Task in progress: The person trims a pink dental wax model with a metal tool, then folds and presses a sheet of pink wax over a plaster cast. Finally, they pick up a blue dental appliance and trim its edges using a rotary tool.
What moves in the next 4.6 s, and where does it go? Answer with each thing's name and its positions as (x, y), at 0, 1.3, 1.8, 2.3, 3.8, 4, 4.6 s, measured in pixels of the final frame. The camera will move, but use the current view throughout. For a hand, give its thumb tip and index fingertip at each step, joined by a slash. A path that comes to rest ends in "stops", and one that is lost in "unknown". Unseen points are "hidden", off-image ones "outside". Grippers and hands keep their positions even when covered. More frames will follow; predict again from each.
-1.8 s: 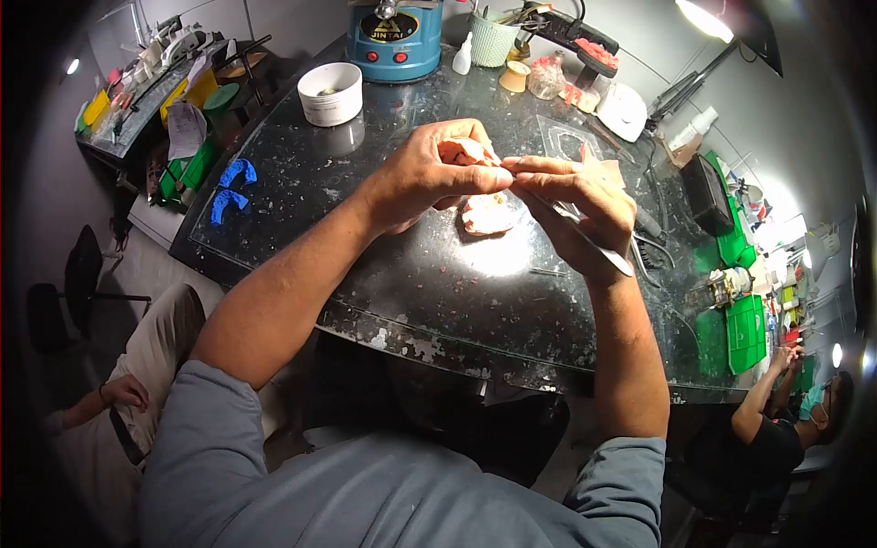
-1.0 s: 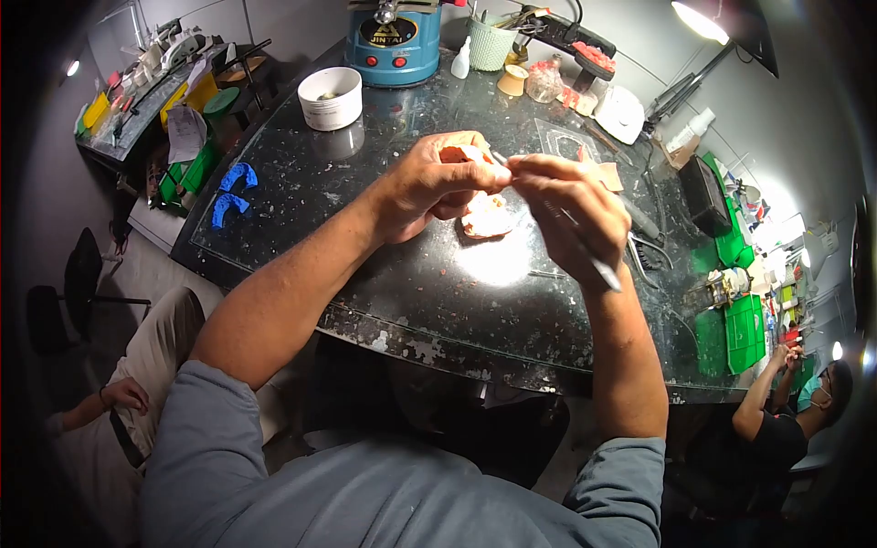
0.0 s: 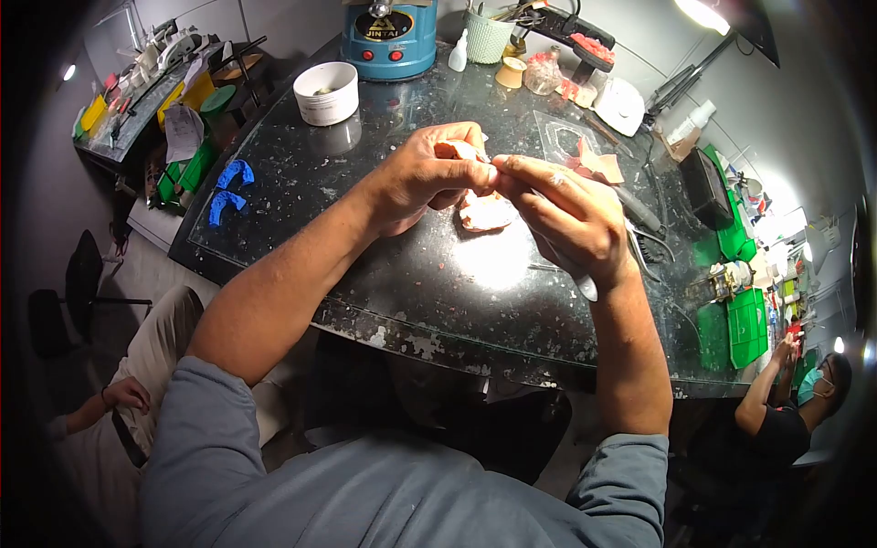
metal wax carving tool: (555, 241) (561, 239) (564, 226) (564, 227) (561, 227) (568, 228) (558, 230)

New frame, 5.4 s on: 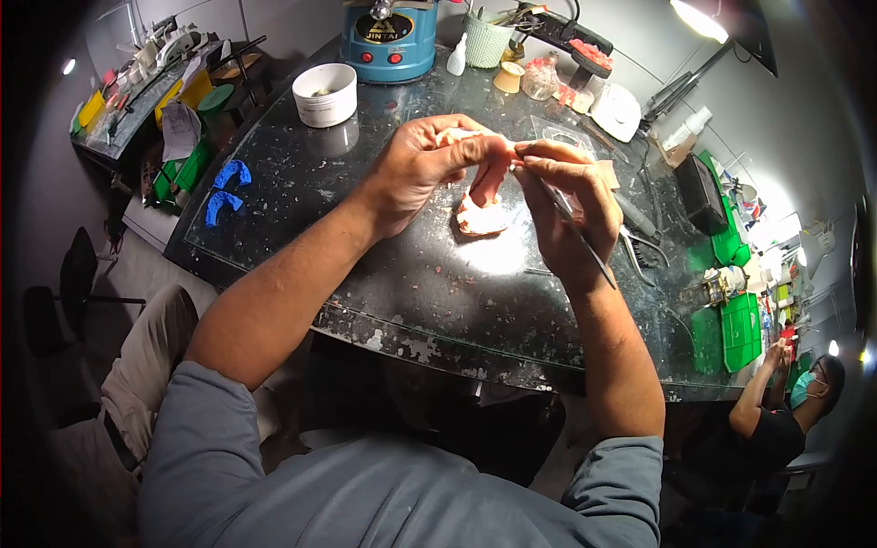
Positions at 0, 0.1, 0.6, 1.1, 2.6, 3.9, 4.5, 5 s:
pink wax denture model: (459, 140) (453, 143) (455, 156) (457, 160) (484, 151) (483, 151) (481, 151) (484, 164)
metal wax carving tool: (566, 215) (566, 213) (571, 200) (560, 205) (558, 231) (556, 227) (562, 213) (555, 230)
left hand: (490, 142)/(499, 155) (478, 121)/(500, 145) (464, 124)/(482, 136) (470, 120)/(496, 130) (501, 167)/(491, 164) (500, 156)/(492, 178) (499, 160)/(497, 172) (505, 167)/(499, 186)
right hand: (514, 175)/(526, 162) (516, 172)/(528, 159) (526, 163)/(537, 151) (516, 170)/(525, 159) (509, 184)/(516, 177) (510, 181)/(516, 172) stops

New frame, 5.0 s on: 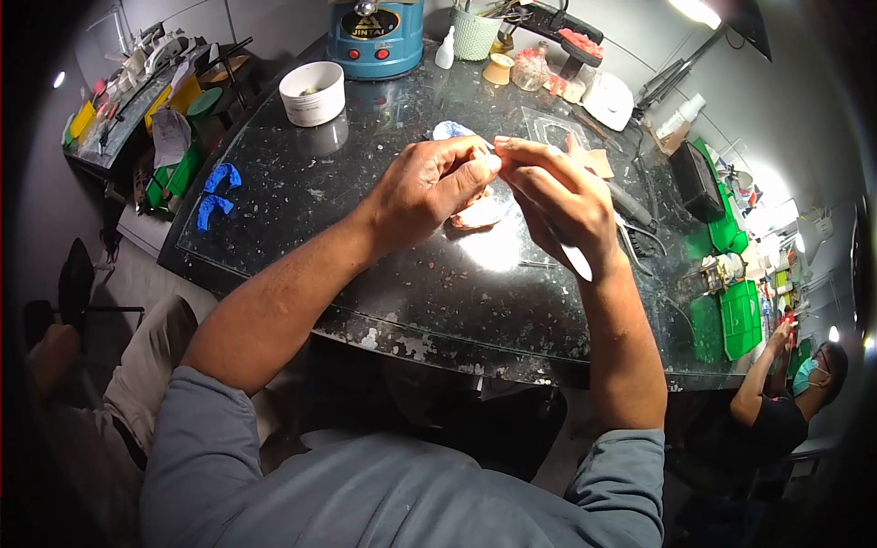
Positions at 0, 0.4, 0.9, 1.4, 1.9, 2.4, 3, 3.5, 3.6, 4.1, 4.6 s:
pink wax denture model: (473, 156) (471, 171) (462, 164) (467, 166) (464, 176) (466, 156) (460, 145) (459, 146) (453, 149) (437, 158) (440, 158)
metal wax carving tool: (548, 222) (566, 204) (558, 208) (552, 222) (545, 231) (548, 236) (562, 206) (566, 213) (564, 215) (558, 224) (564, 234)
left hand: (494, 159)/(490, 178) (483, 140)/(498, 144) (468, 124)/(481, 146) (474, 138)/(494, 153) (481, 158)/(495, 157) (487, 167)/(480, 164) (491, 168)/(487, 133) (485, 167)/(478, 138) (480, 174)/(470, 146) (470, 200)/(459, 159) (475, 202)/(459, 166)
right hand: (511, 178)/(513, 165) (523, 152)/(536, 144) (506, 163)/(520, 151) (504, 177)/(518, 166) (495, 188)/(507, 178) (498, 188)/(508, 185) (515, 169)/(528, 158) (516, 169)/(526, 161) (506, 181)/(513, 171) (492, 204)/(497, 193) (499, 205)/(503, 197)

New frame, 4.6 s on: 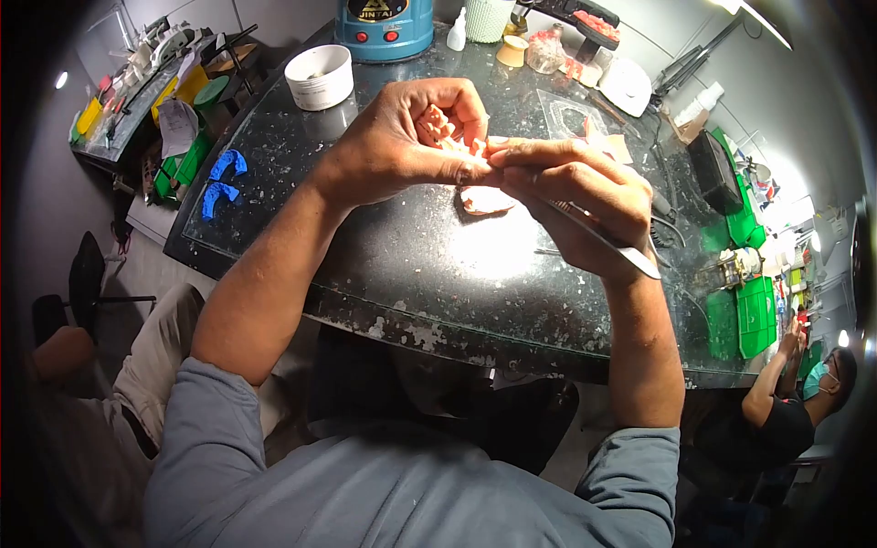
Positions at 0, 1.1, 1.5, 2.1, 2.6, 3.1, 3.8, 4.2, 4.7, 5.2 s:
pink wax denture model: (449, 137) (444, 138) (446, 142) (479, 110) (495, 136) (489, 141) (479, 136) (479, 145) (478, 138) (481, 145)
metal wax carving tool: (582, 221) (581, 208) (576, 238) (630, 188) (591, 178) (567, 203) (568, 212) stops
left hand: (488, 184)/(470, 146) (477, 196)/(458, 139) (481, 201)/(462, 149) (503, 120)/(519, 92) (497, 100)/(509, 100) (478, 125)/(510, 112) (486, 137)/(504, 127) (483, 135)/(500, 137) (476, 133)/(496, 124) (484, 132)/(497, 131)
right hand: (513, 187)/(517, 179) (500, 194)/(507, 176) (509, 199)/(517, 192) (564, 135)/(589, 120) (541, 141)/(560, 122) (509, 165)/(523, 145) (509, 179)/(514, 162) (508, 172)/(513, 169) (505, 172)/(520, 159) (507, 173)/(514, 167)

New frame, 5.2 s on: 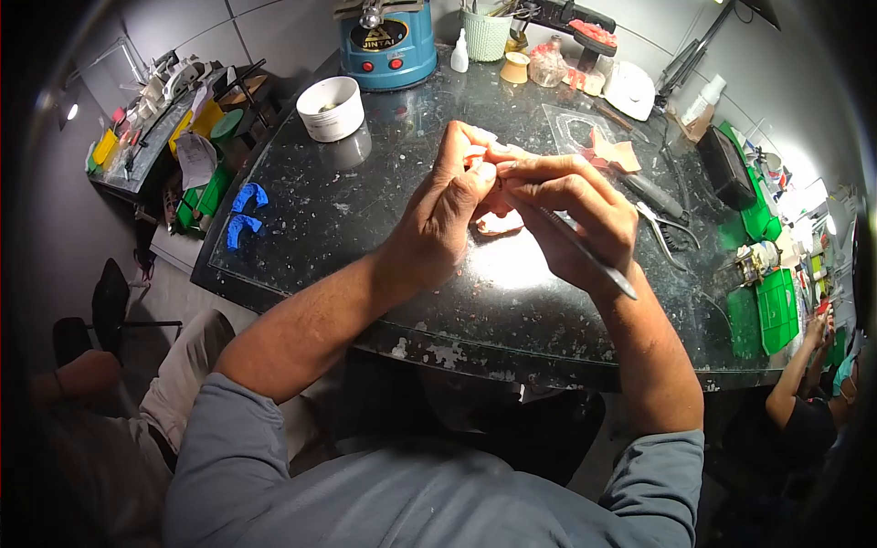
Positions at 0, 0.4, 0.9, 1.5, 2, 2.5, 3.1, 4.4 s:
pink wax denture model: (484, 171) (480, 170) (477, 161) (478, 152) (458, 139) (471, 136) (454, 127) (391, 142)
metal wax carving tool: (570, 236) (561, 252) (556, 233) (603, 197) (623, 175) (645, 195) (639, 256) (639, 256)
plaster dental cast: (497, 221) (497, 221) (497, 221) (497, 221) (497, 221) (497, 221) (497, 221) (508, 193)
pink wax sheet: (611, 152) (611, 152) (611, 152) (611, 152) (611, 152) (611, 152) (611, 128) (621, 159)
left hand: (485, 159)/(498, 155) (481, 162)/(498, 158) (475, 153)/(493, 144) (437, 112)/(496, 118) (427, 110)/(484, 102) (480, 130)/(500, 97) (441, 100)/(474, 108) (489, 175)/(522, 161)
right hand: (511, 195)/(516, 189) (506, 198)/(521, 204) (506, 195)/(518, 178) (536, 149)/(552, 138) (591, 119)/(577, 108) (665, 176)/(665, 171) (613, 127)/(618, 128) (619, 130)/(616, 118)

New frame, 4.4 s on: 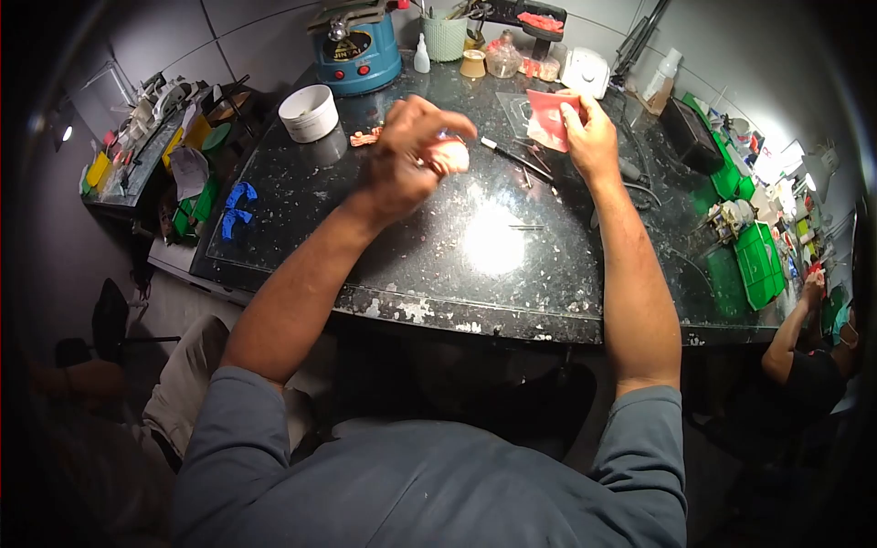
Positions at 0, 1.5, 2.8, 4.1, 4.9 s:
plaster dental cast: (447, 155) (409, 126) (407, 113) (396, 123) (382, 115)
pink wax sheet: (551, 119) (489, 102) (426, 59) (478, 57) (379, 43)
left hand: (438, 149)/(463, 133) (390, 86)/(431, 93) (412, 108)/(422, 94) (386, 100)/(410, 91) (336, 70)/(400, 81)
right hand: (563, 103)/(560, 93) (536, 94)/(535, 80) (519, 96)/(508, 69) (558, 89)/(552, 93) (507, 103)/(498, 109)

